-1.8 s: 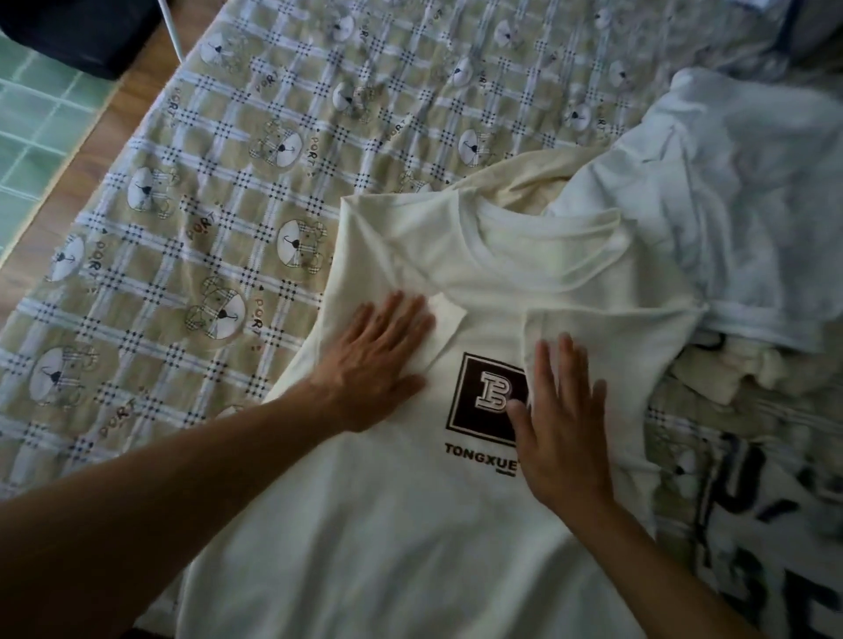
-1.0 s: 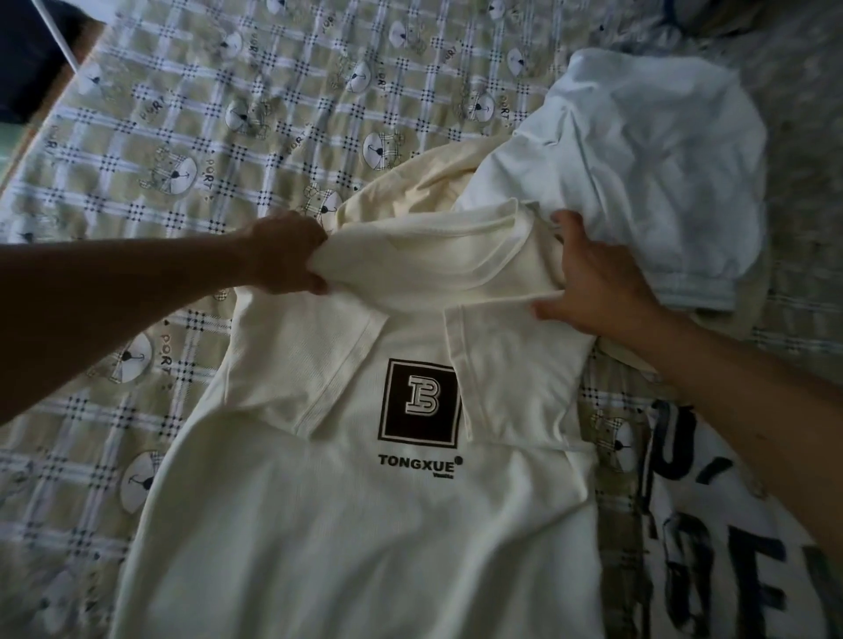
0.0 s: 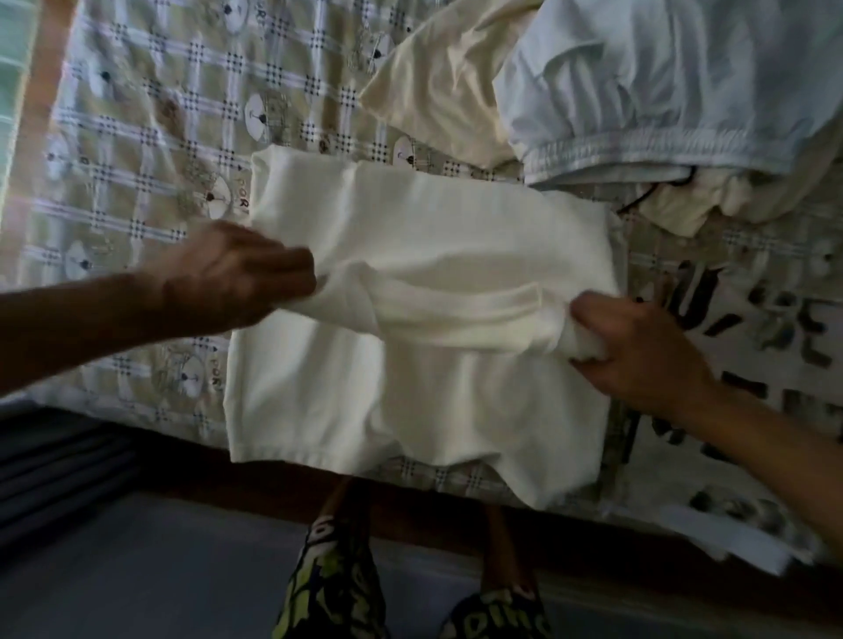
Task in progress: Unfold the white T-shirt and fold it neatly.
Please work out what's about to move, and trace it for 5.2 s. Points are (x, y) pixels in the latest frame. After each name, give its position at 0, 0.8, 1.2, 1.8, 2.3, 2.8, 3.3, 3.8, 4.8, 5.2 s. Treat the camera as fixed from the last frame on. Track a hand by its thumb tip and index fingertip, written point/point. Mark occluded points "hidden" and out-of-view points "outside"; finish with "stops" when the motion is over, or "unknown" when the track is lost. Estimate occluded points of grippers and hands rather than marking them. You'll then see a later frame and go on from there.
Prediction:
white T-shirt with square logo: (424, 323) (421, 347) (414, 288) (420, 259) (426, 266) (430, 266) (426, 225) (320, 236) (315, 263) (310, 251)
left hand: (299, 281)/(319, 273) (324, 192)/(288, 186) (281, 92)/(267, 114) (441, 358)/(439, 319) (445, 387)/(449, 357) (627, 282)/(624, 224) (661, 212)/(661, 181) (249, 151)/(252, 113) (271, 103)/(242, 100) (297, 195)/(262, 206)
right hand: (572, 357)/(561, 318) (591, 215)/(582, 236) (646, 181)/(656, 181) (587, 255)/(584, 253) (568, 334)/(606, 319) (561, 391)/(586, 372) (526, 342)/(536, 334) (208, 338)/(240, 305) (408, 142)/(436, 118) (380, 229)/(399, 192)

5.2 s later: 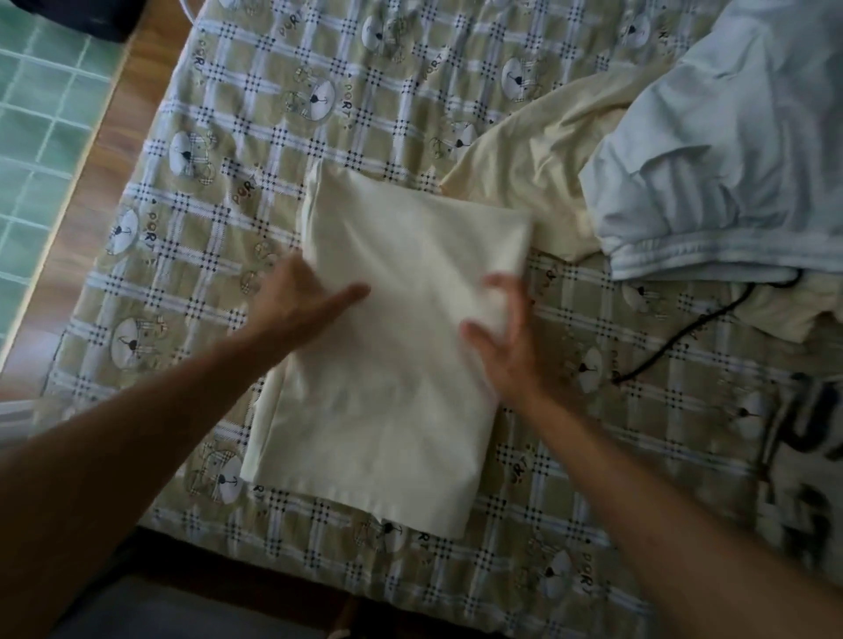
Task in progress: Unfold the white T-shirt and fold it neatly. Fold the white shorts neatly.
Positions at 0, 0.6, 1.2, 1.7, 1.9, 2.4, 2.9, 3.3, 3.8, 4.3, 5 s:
white T-shirt with square logo: (391, 349) (801, 486) outside outside outside outside outside outside outside outside hidden
white drawstring shorts: (731, 158) (731, 158) (731, 158) (731, 158) (731, 158) (731, 158) outside outside hidden hidden hidden
left hand: (376, 283)/(329, 286) (618, 490)/(598, 346) outside/(790, 499) outside outside (753, 307)/(762, 275) (738, 202)/(789, 159) unknown
right hand: (461, 321)/(482, 282) outside outside outside outside outside (831, 297)/outside outside unknown

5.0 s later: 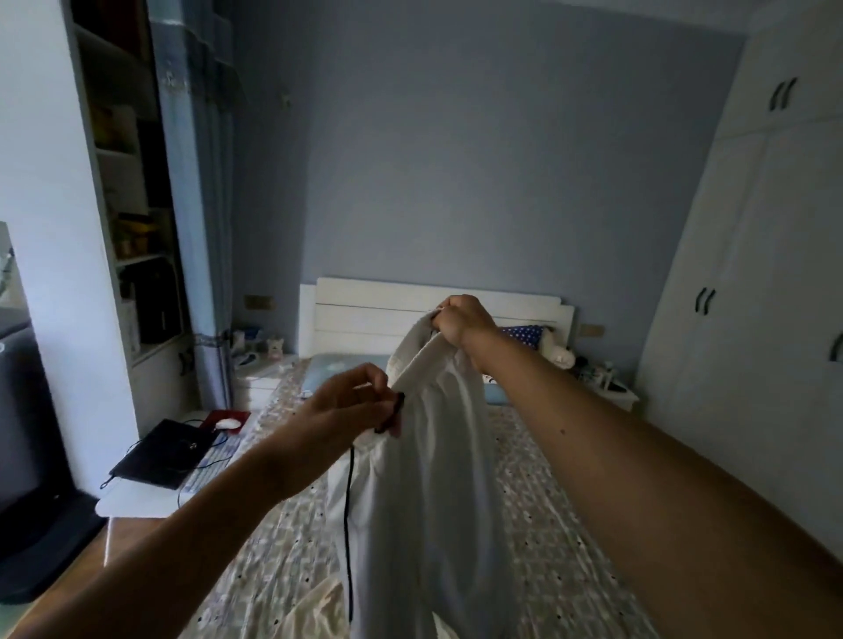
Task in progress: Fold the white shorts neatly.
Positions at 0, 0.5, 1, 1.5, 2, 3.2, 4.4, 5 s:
white drawstring shorts: (421, 487) (413, 423) (413, 430) (375, 406) (374, 439) (318, 381) (244, 468) outside
left hand: (391, 410)/(390, 398) (380, 346)/(369, 322) (315, 371)/(324, 324) (289, 278)/(274, 262) (322, 293)/(310, 292) (301, 241)/(307, 229) (211, 398)/(210, 381) outside
right hand: (438, 316)/(430, 319) (443, 257)/(434, 259) (480, 242)/(483, 249) (483, 280)/(496, 277) (423, 288)/(432, 291) (395, 235)/(385, 239) (293, 400)/(284, 380) outside

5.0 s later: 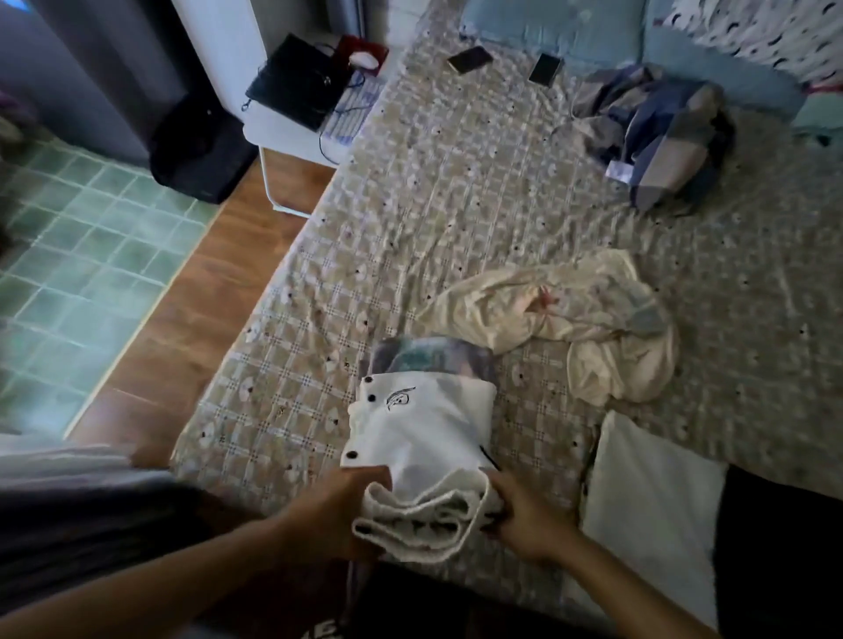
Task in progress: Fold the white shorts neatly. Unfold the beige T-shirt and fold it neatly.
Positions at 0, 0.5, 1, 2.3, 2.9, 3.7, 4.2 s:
white drawstring shorts: (421, 441) (423, 420) (421, 418) (644, 492) (784, 579) (764, 494) (764, 494)
left hand: (389, 541)/(383, 514) (422, 389)/(404, 351) (417, 426)/(410, 388) (644, 488)/(634, 465) (800, 593)/(749, 544) (759, 499)/(757, 474) (561, 384)/(555, 377)
right hand: (465, 521)/(451, 468) (468, 388)/(478, 361) (425, 414)/(439, 383) (705, 512)/(747, 476) outside (777, 504)/(805, 484) (591, 389)/(596, 379)

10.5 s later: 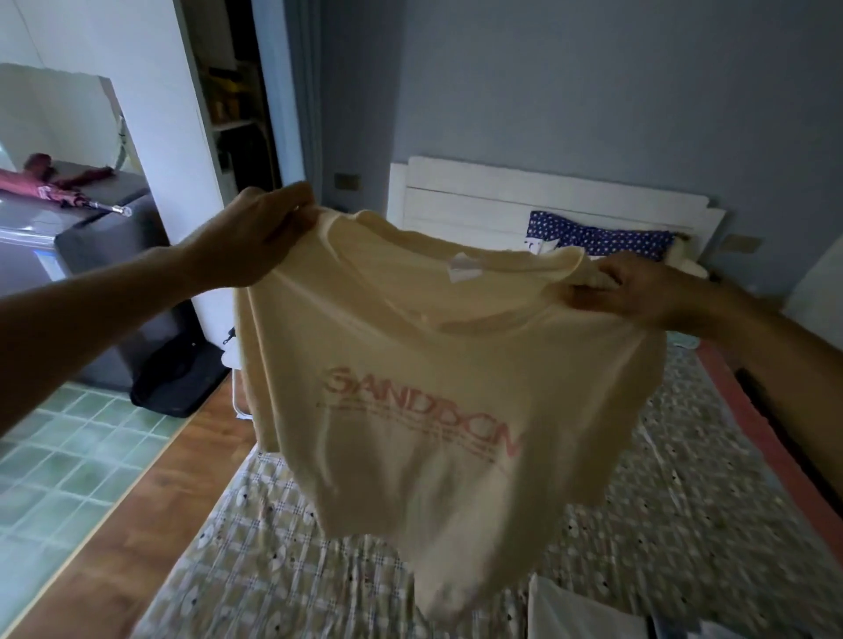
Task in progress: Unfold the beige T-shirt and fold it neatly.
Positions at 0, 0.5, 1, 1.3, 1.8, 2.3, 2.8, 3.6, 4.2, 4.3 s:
beige T-shirt with pink lettering: (441, 408) (412, 492) (402, 544) (406, 547) (418, 543) (425, 545) (420, 543) (395, 547) (392, 540) (391, 538)
left hand: (317, 207)/(310, 222) (365, 389)/(352, 399) (444, 501)/(439, 479) (448, 513)/(442, 487) (449, 515)/(440, 488) (492, 506)/(489, 487) (519, 548)/(511, 516) (455, 588)/(459, 555) (306, 484)/(282, 477) (303, 481)/(291, 484)
right hand: (555, 289)/(557, 306) (479, 427)/(480, 428) (486, 499)/(499, 498) (496, 519)/(488, 519) (526, 503)/(522, 511) (558, 535)/(565, 521) (552, 544)/(561, 512) (458, 524)/(472, 502) (348, 482)/(356, 460) (343, 485)/(352, 463)

